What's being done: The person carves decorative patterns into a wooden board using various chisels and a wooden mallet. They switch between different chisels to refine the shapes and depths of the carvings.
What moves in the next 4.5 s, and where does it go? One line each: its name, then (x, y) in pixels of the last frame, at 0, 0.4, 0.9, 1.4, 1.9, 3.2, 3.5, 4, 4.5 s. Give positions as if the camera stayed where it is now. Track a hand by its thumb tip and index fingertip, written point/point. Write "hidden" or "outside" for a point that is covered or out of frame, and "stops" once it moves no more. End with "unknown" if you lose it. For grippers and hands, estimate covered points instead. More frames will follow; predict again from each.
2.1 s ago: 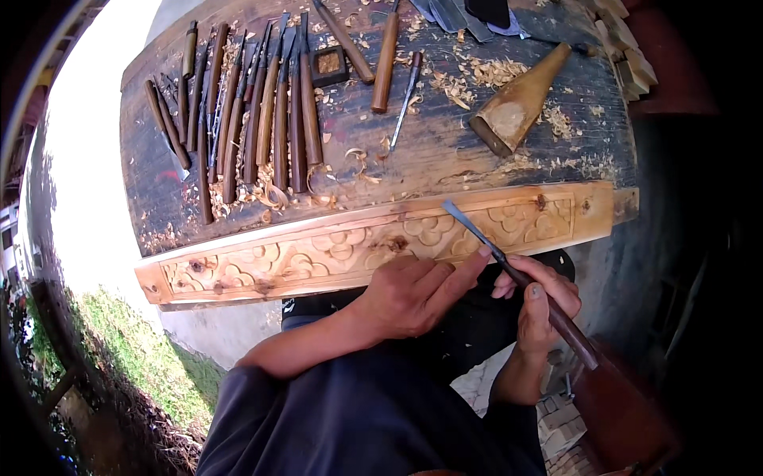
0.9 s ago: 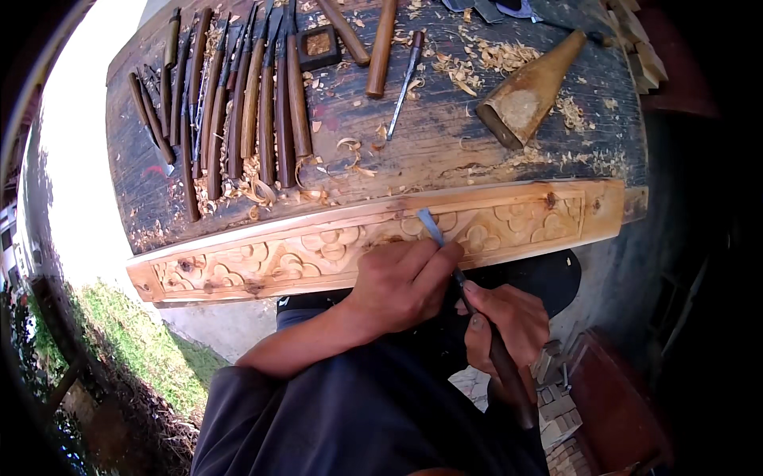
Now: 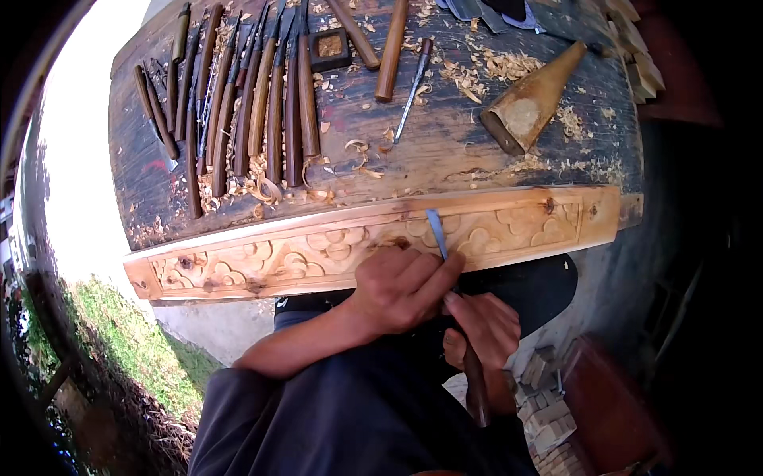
long flat chisel with dark wooden handle: (461, 315) (419, 325) (427, 333) (463, 309) (448, 52) (476, 254) (483, 243) (486, 228) (483, 216)
left hand: (443, 286)/(456, 251) (404, 291)/(421, 259) (375, 315)/(385, 297) (366, 294)/(362, 283) (343, 301)/(336, 292) (464, 268)/(491, 234) (474, 267)/(500, 225) (479, 253)/(506, 207) (476, 240)/(503, 194)
right hand: (437, 327)/(450, 294) (392, 331)/(402, 303) (418, 361)/(415, 322) (453, 311)/(463, 280) (416, 20)/(396, 38) (540, 288)/(536, 255) (557, 264)/(544, 240) (559, 242)/(546, 219) (562, 227)/(543, 204)

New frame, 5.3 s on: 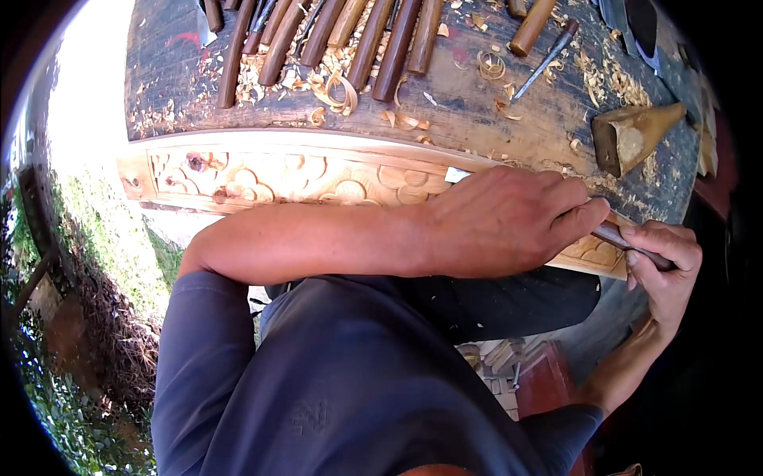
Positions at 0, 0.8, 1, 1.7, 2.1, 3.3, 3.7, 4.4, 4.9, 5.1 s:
long flat chisel with dark wooden handle: (563, 215) (565, 216) (564, 215) (560, 208) (556, 206) (558, 212) (554, 208) (541, 205) (538, 208) (534, 207)
left hand: (554, 233)/(597, 206) (560, 235)/(599, 209) (553, 233)/(595, 205) (562, 231)/(577, 209) (568, 249)/(571, 208) (565, 244)/(603, 209) (563, 244)/(590, 205) (548, 229)/(575, 206) (568, 247)/(588, 203) (571, 250)/(581, 210)
right hand: (627, 254)/(625, 226) (626, 256)/(625, 228) (624, 255)/(622, 226) (620, 248)/(619, 222) (614, 246)/(614, 222) (616, 253)/(615, 227) (614, 244)/(612, 221) (603, 243)/(603, 219) (598, 247)/(600, 223) (596, 249)/(597, 224)

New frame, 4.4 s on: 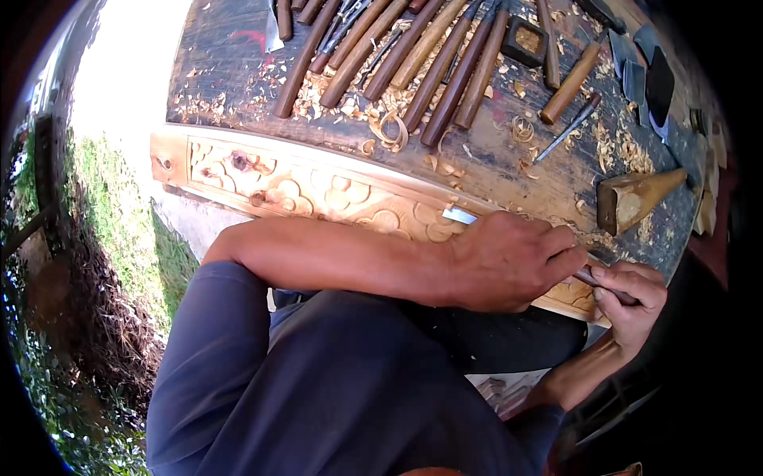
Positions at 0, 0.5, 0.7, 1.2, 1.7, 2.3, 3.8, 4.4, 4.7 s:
long flat chisel with dark wooden handle: (544, 253) (541, 256) (538, 254) (512, 244) (543, 261) (554, 268) (545, 262) (533, 253) (528, 253)
left hand: (547, 275)/(573, 257) (563, 292)/(585, 255) (565, 294)/(578, 261) (566, 306)/(577, 258) (547, 296)/(588, 262) (558, 297)/(602, 270) (551, 291)/(583, 265) (558, 292)/(572, 257) (564, 292)/(594, 254)
right hand: (594, 291)/(596, 270) (589, 295)/(593, 273) (586, 296)/(590, 274) (562, 287)/(567, 272) (590, 301)/(591, 279) (603, 312)/(603, 288) (590, 304)/(595, 279) (581, 293)/(583, 272) (579, 289)/(585, 276)

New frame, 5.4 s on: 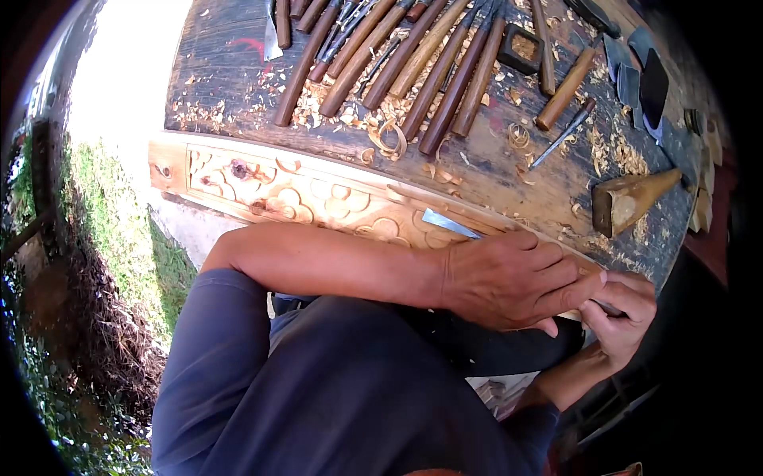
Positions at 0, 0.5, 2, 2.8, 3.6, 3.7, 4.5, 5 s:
left hand: (549, 334)/(601, 274) (545, 340)/(608, 283) (564, 322)/(590, 256) (558, 306)/(597, 270) (553, 310)/(600, 266) (554, 308)/(597, 263) (547, 320)/(598, 268) (559, 308)/(601, 251)
right hand: (578, 302)/(583, 288) (588, 308)/(596, 291) (569, 288)/(577, 275) (580, 300)/(586, 288) (595, 302)/(594, 285) (591, 299)/(592, 283) (584, 299)/(588, 284) (581, 288)/(585, 276)

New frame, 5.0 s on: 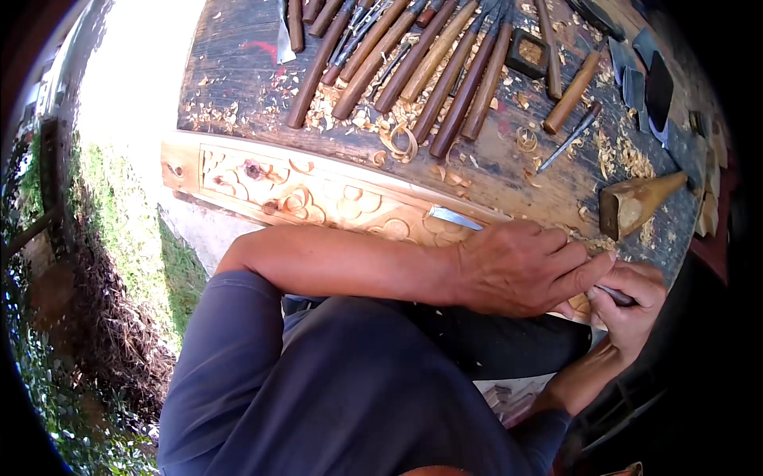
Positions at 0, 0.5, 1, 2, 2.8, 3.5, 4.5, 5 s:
long flat chisel with dark wooden handle: (536, 253) (535, 256) (529, 247) (530, 251) (536, 254) (508, 244) (526, 254) (517, 250)
left hand: (566, 309)/(607, 253) (569, 309)/(611, 271) (573, 286)/(610, 246) (529, 309)/(586, 262) (540, 322)/(601, 269) (541, 304)/(585, 241) (539, 321)/(595, 261) (554, 314)/(593, 249)
right hand: (587, 290)/(592, 277) (590, 288)/(592, 284) (593, 276)/(596, 275) (583, 288)/(584, 275) (588, 293)/(597, 275) (561, 284)/(568, 269) (580, 291)/(586, 276) (572, 290)/(577, 275)

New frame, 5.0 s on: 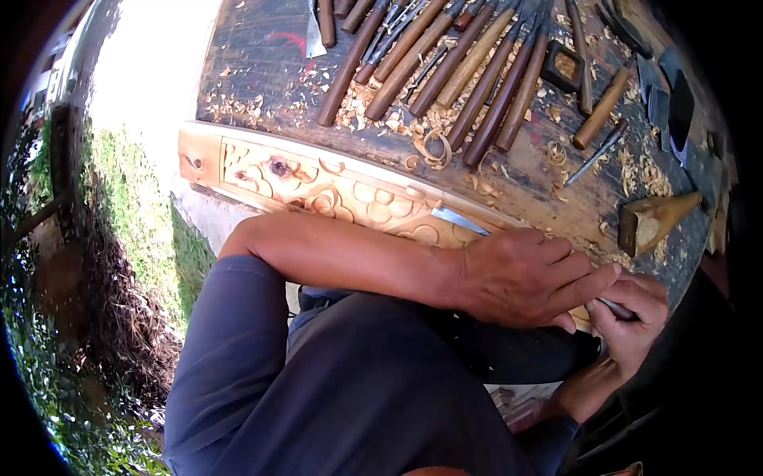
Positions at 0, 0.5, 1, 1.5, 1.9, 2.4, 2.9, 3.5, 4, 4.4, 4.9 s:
long flat chisel with dark wooden handle: (539, 262) (533, 262) (511, 248) (542, 264) (545, 266) (548, 263) (537, 259) (534, 256) (534, 258) (520, 251) (508, 244)
left hand: (570, 326)/(612, 267) (568, 304)/(606, 273) (556, 290)/(601, 263) (570, 313)/(616, 297) (569, 319)/(610, 305) (570, 316)/(613, 295) (569, 318)/(618, 288) (572, 309)/(621, 274) (574, 311)/(616, 267) (568, 300)/(610, 257) (555, 298)/(603, 255)
right hand: (587, 303)/(594, 290) (584, 297)/(593, 296) (567, 288)/(575, 285) (594, 312)/(601, 305) (598, 312)/(602, 300) (601, 303)/(603, 288) (594, 300)/(600, 300) (592, 296)/(597, 291) (586, 291)/(592, 283) (574, 285)/(580, 278) (563, 284)/(570, 278)

